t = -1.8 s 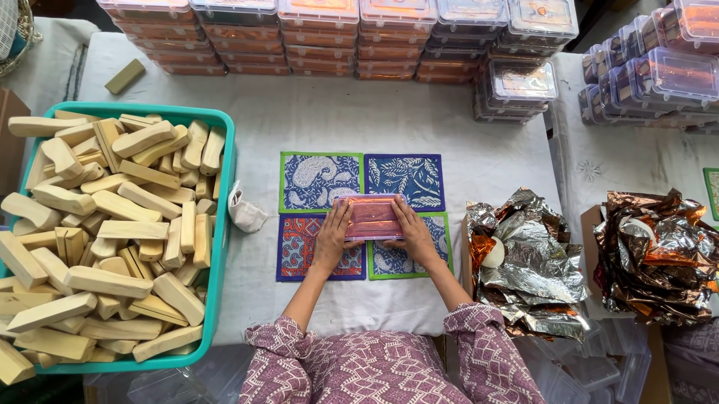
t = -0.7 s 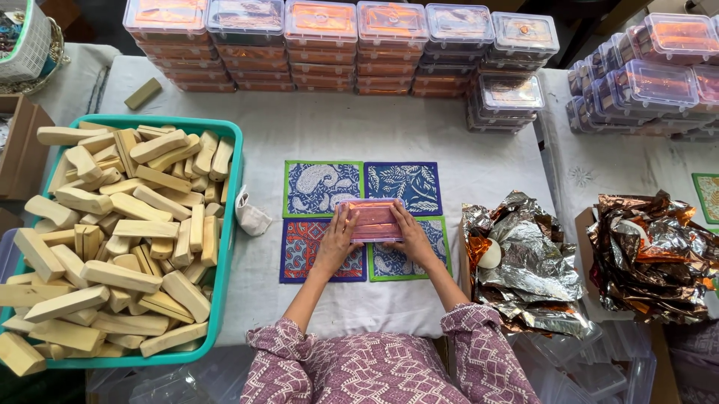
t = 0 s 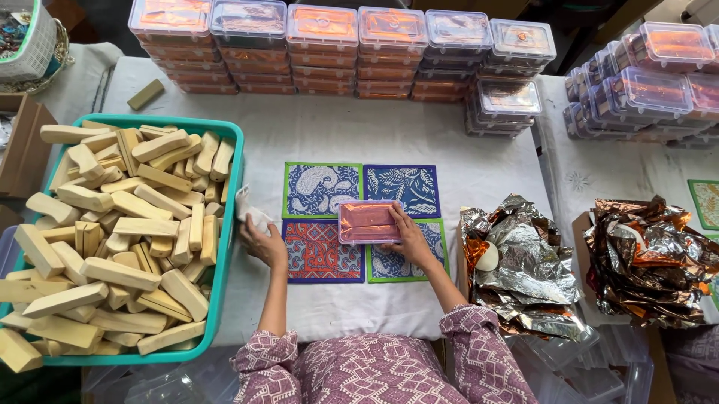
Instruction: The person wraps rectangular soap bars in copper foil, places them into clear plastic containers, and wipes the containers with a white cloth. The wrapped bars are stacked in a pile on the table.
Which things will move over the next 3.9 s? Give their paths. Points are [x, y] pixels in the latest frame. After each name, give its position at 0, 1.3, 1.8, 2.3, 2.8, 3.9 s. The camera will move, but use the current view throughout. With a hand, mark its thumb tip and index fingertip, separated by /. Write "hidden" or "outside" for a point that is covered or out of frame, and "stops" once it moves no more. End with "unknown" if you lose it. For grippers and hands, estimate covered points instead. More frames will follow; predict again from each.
white cloth: [254, 215] [346, 198] [364, 218] [367, 219] [375, 219] [377, 222]
left hand: [270, 223]/[246, 213] [328, 188]/[329, 190] [395, 246]/[388, 228] [361, 238]/[354, 216] [356, 241]/[331, 214] [356, 242]/[333, 215]
right hand: [382, 249]/[390, 205] [382, 248]/[390, 204] [389, 246]/[391, 207] [380, 225]/[376, 199] [365, 228]/[372, 202] [364, 233]/[375, 205]

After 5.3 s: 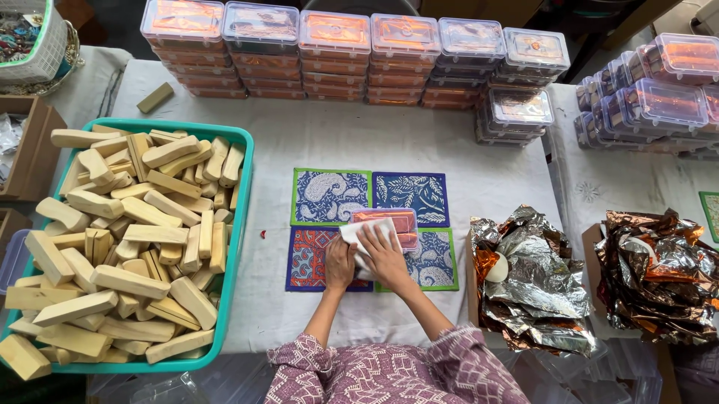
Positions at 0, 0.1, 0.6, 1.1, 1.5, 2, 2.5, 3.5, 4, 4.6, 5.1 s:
white cloth: [370, 241] [378, 244] [390, 227] [388, 243] [387, 228] [385, 242] [373, 227] [370, 236] [398, 234] [420, 216] [388, 231]
left hand: [354, 243]/[350, 231] [354, 242]/[349, 225] [354, 241]/[347, 222] [352, 241]/[346, 222] [353, 242]/[347, 222] [354, 242]/[347, 222] [354, 242]/[348, 222] [353, 242]/[351, 230] [370, 248]/[349, 224] [368, 247]/[348, 224] [357, 243]/[350, 224]
right hand: [365, 257]/[359, 230] [373, 260]/[371, 234] [372, 232]/[383, 206] [378, 258]/[379, 232] [366, 232]/[377, 207] [379, 257]/[375, 236] [358, 238]/[365, 212] [359, 254]/[356, 229] [383, 245]/[384, 222] [421, 214]/[423, 198] [368, 240]/[376, 212]

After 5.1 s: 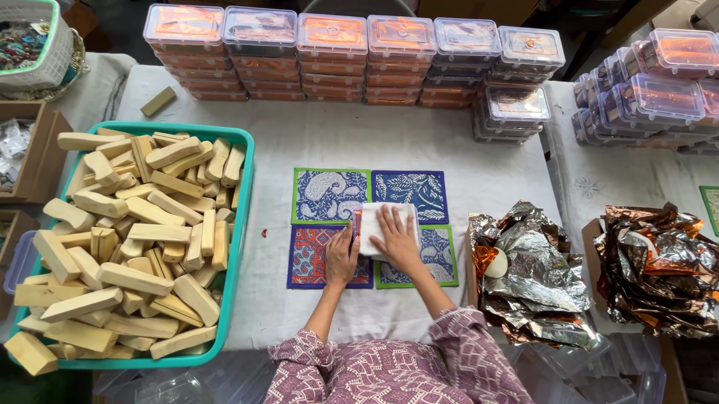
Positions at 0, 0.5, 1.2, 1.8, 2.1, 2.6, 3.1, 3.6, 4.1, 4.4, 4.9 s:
white cloth: [388, 227] [383, 240] [393, 255] [417, 259] [419, 256] [388, 226] [408, 224] [383, 222] [394, 256] [390, 257] [265, 223]
left hand: [357, 239]/[350, 220] [356, 238]/[352, 221] [363, 232]/[380, 232] [419, 282]/[422, 257] [404, 264]/[395, 238] [368, 245]/[353, 226] [364, 248]/[352, 228] [360, 245]/[355, 227] [352, 241]/[352, 229] [383, 254]/[385, 252] [281, 236]/[274, 222]
right hand: [368, 236]/[376, 208] [385, 255]/[369, 237] [414, 248]/[393, 242] [423, 244]/[399, 231] [437, 235]/[413, 223] [386, 230]/[400, 208] [388, 239]/[397, 214] [367, 250]/[371, 220] [403, 258]/[397, 247] [398, 256]/[395, 249] [398, 261]/[395, 251]

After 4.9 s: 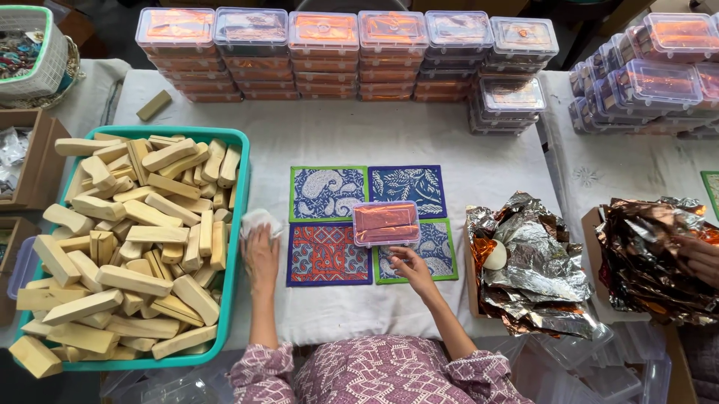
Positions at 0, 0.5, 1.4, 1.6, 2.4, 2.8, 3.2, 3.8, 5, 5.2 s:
clear plastic container of copper-wrapped bars: [385, 223] [382, 222] [364, 211] [362, 211] [401, 222] [433, 196] [495, 135] [525, 95] [520, 90] [520, 90]
left hand: [276, 237]/[268, 223] [345, 241]/[335, 230] [331, 229]/[332, 226] [330, 230]/[331, 226] [367, 236]/[363, 229] [389, 238]/[380, 219] [405, 251]/[398, 228] [404, 245]/[399, 222] [383, 244]/[379, 231] [363, 241]/[355, 232]
right hand: [393, 257]/[391, 247] [412, 239]/[424, 228] [396, 288]/[404, 255] [395, 286]/[401, 254] [416, 236]/[421, 234] [453, 209]/[456, 210] [517, 151]/[513, 152] [531, 106]/[539, 105] [381, 201]/[393, 177] [375, 222]/[384, 199]

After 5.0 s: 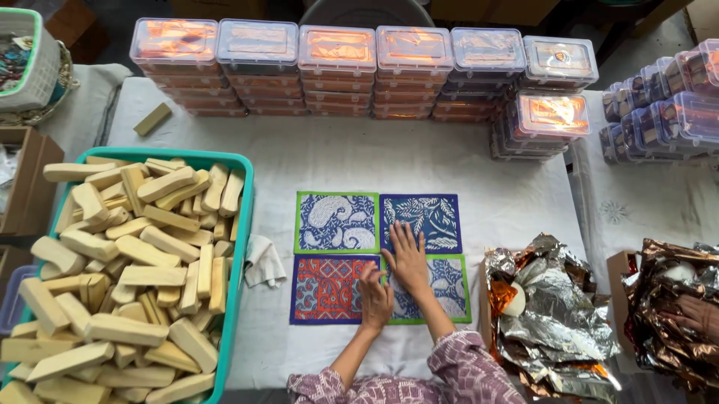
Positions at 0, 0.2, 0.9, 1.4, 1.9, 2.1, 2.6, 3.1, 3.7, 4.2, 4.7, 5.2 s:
white cloth: [264, 261] [264, 261] [275, 251] [407, 282] [414, 289] [410, 298] [384, 299] [382, 305] [379, 285] [406, 278] [393, 279] [383, 283]
left hand: [389, 284]/[386, 270] [369, 281]/[361, 271] [292, 268]/[286, 264] [395, 297]/[390, 285] [419, 319]/[410, 297] [397, 309]/[397, 299] [370, 300]/[371, 291] [365, 307]/[367, 291] [362, 289]/[351, 265] [424, 306]/[426, 286] [380, 283]/[375, 271] [366, 279]/[364, 272]
right hand: [389, 238]/[404, 214] [382, 259]/[393, 233] [390, 289]/[397, 265] [426, 281]/[418, 272] [432, 291]/[420, 289] [431, 291]/[419, 290] [410, 291]/[403, 281] [405, 303]/[401, 289] [415, 275]/[416, 255] [437, 269]/[409, 259] [424, 272]/[395, 267] [395, 285]/[391, 273]

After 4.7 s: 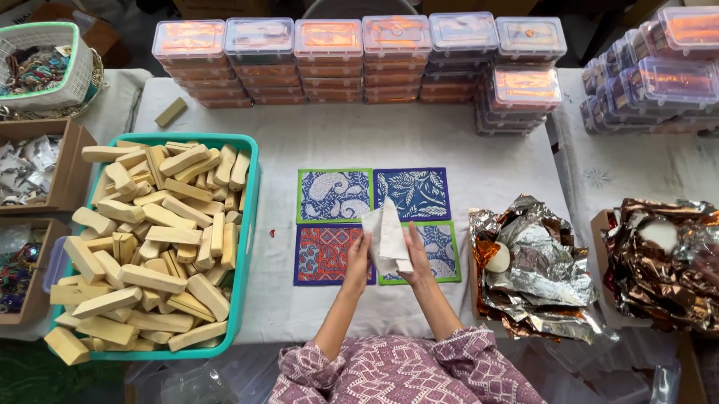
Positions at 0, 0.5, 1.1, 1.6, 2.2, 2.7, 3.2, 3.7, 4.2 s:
white cloth: [386, 237] [378, 241] [374, 253] [357, 243] [341, 222] [415, 230] [390, 255] stops
pale yellow soap bar: [218, 231] [218, 231] [218, 231] [218, 231] [218, 231] [218, 231] [218, 231] [221, 228] [303, 216]
left hand: [373, 237]/[370, 230] [359, 233]/[359, 229] [372, 253]/[359, 234] [350, 240]/[350, 232] [347, 238]/[336, 225] [327, 258]/[326, 246] [265, 259]/[264, 256] [228, 239]/[210, 221] [297, 226]/[286, 217]
right hand: [413, 225]/[388, 224] [387, 239]/[384, 231] [382, 249]/[386, 236] [371, 252]/[367, 246] [383, 242]/[375, 248] [414, 231]/[420, 211] [377, 249]/[389, 226] [376, 256]/[392, 229] [371, 264]/[394, 229]

